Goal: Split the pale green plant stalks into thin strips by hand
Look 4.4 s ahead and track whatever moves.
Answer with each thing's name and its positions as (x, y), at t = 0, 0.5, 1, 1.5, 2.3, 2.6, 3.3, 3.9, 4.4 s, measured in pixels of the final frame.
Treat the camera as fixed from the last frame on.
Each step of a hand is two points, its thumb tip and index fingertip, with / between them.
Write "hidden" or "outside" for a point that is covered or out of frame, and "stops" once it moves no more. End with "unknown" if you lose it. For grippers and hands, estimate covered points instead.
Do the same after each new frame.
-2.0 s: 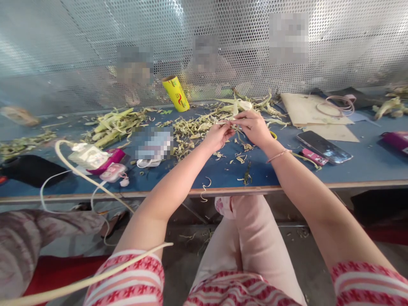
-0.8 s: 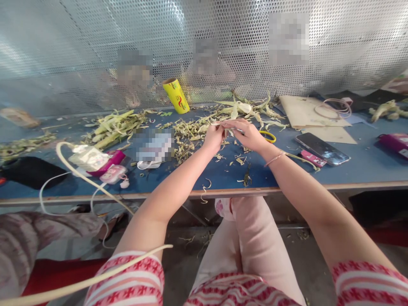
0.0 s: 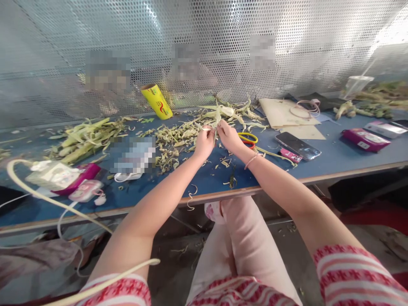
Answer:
thin pale green plant stalk: (212, 129) (212, 128) (210, 124) (212, 123) (210, 124) (210, 126) (201, 123) (195, 123) (205, 124)
left hand: (216, 129)/(214, 132) (213, 125)/(212, 133) (209, 122)/(209, 131) (211, 123)/(211, 129) (212, 124)/(213, 130) (209, 122)/(211, 130) (203, 120)/(206, 125) (199, 119)/(203, 123) (209, 121)/(210, 131)
right hand: (217, 127)/(218, 131) (215, 129)/(213, 129) (215, 125)/(217, 129) (223, 119)/(224, 124) (216, 125)/(223, 134) (213, 128)/(217, 133) (214, 127)/(215, 129) (213, 127)/(213, 130) (213, 130)/(215, 133)

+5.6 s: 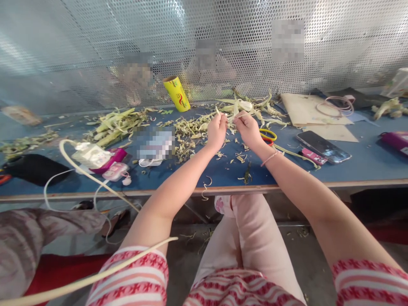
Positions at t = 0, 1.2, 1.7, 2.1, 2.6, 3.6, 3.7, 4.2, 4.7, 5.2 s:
thin pale green plant stalk: (224, 116) (229, 118) (236, 133) (237, 132) (237, 128) (229, 122) (230, 122) (236, 122) (235, 126) (234, 126)
right hand: (234, 118)/(236, 123) (236, 114)/(241, 120) (236, 117)/(245, 124) (234, 119)/(244, 125) (242, 116)/(241, 117) (231, 128)/(228, 130) (231, 127)/(229, 130) (235, 122)/(238, 123) (239, 126)/(239, 128) (235, 125)/(234, 126)

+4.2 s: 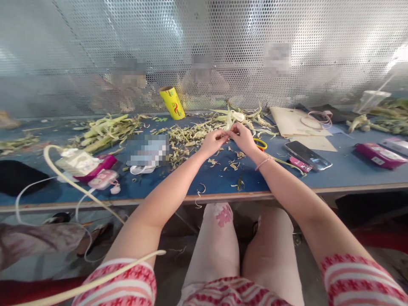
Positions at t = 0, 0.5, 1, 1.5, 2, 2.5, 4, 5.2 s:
left hand: (228, 136)/(229, 138) (225, 134)/(225, 135) (229, 139)/(230, 141) (227, 129)/(228, 137) (231, 132)/(232, 140) (226, 133)/(228, 136) (226, 135)/(226, 135) (226, 147)/(228, 147)
right hand: (227, 131)/(230, 132) (232, 135)/(232, 137) (227, 134)/(227, 135) (228, 132)/(231, 133) (232, 129)/(228, 127) (233, 131)/(222, 130) (228, 133)/(228, 132) (228, 128)/(233, 137)

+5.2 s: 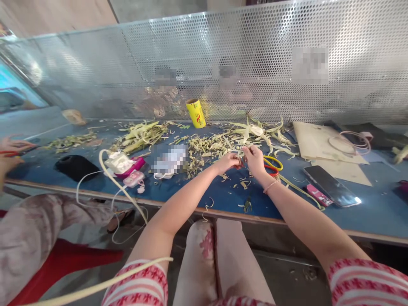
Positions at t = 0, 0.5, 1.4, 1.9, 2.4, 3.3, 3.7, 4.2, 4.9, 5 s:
thin pale green plant stalk: (242, 154) (235, 153) (230, 146) (226, 145) (236, 146) (238, 147) (231, 148) (233, 145) (238, 148) (238, 148)
left hand: (239, 164)/(240, 164) (233, 157)/(235, 157) (227, 139)/(226, 152) (221, 135)/(221, 149) (229, 138)/(230, 150) (238, 147)/(235, 151) (232, 144)/(230, 150) (233, 142)/(229, 148) (236, 142)/(233, 153) (238, 143)/(234, 153)
right hand: (243, 146)/(247, 155) (241, 145)/(244, 153) (234, 148)/(238, 156) (233, 150)/(233, 152) (245, 144)/(245, 147) (240, 148)/(246, 155) (235, 151)/(236, 155) (240, 148)/(241, 152) stops

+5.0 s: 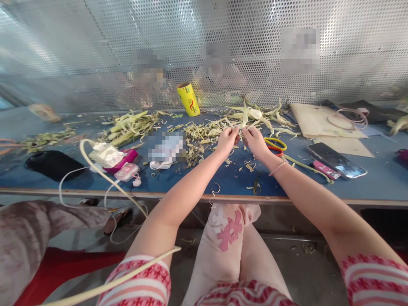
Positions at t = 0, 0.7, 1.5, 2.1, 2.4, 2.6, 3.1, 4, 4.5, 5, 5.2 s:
thin pale green plant stalk: (240, 129) (242, 128) (241, 129) (245, 130) (244, 129) (245, 133) (247, 138) (244, 140) (240, 139) stops
left hand: (240, 123)/(236, 136) (242, 127)/(237, 136) (241, 127)/(238, 135) (228, 124)/(231, 124) (233, 132)/(235, 123) (237, 131)/(240, 127) (239, 127)/(243, 127) (244, 126)/(241, 134) (243, 128)/(241, 136) (242, 127)/(235, 139) (237, 122)/(235, 135)
right hand: (240, 126)/(243, 134) (240, 127)/(244, 133) (239, 127)/(245, 133) (247, 127)/(247, 128) (246, 127)/(248, 129) (247, 127)/(253, 129) (244, 130)/(251, 132) (239, 132)/(246, 132) (247, 133)/(246, 126) (239, 135)/(240, 134) (240, 135)/(242, 129)

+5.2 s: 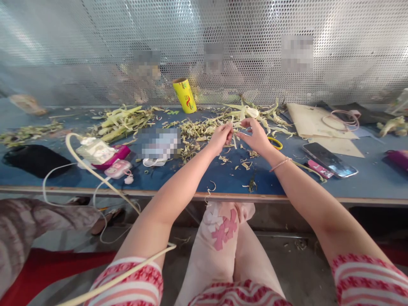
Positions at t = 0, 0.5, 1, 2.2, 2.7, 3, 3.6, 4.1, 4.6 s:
thin pale green plant stalk: (234, 136) (236, 133) (235, 133) (239, 129) (237, 134) (240, 139) stops
left hand: (235, 120)/(232, 133) (235, 120)/(232, 129) (239, 124)/(235, 130) (236, 129)/(234, 126) (236, 136)/(234, 132) (235, 138)/(236, 137) (236, 137)/(238, 138) (237, 137)/(238, 138) (243, 132)/(236, 139)
right hand: (238, 133)/(239, 127) (240, 134)/(240, 137) (240, 132)/(242, 134) (245, 128)/(240, 122) (244, 135)/(239, 137) (243, 136)/(239, 138) (244, 138)/(241, 141) stops

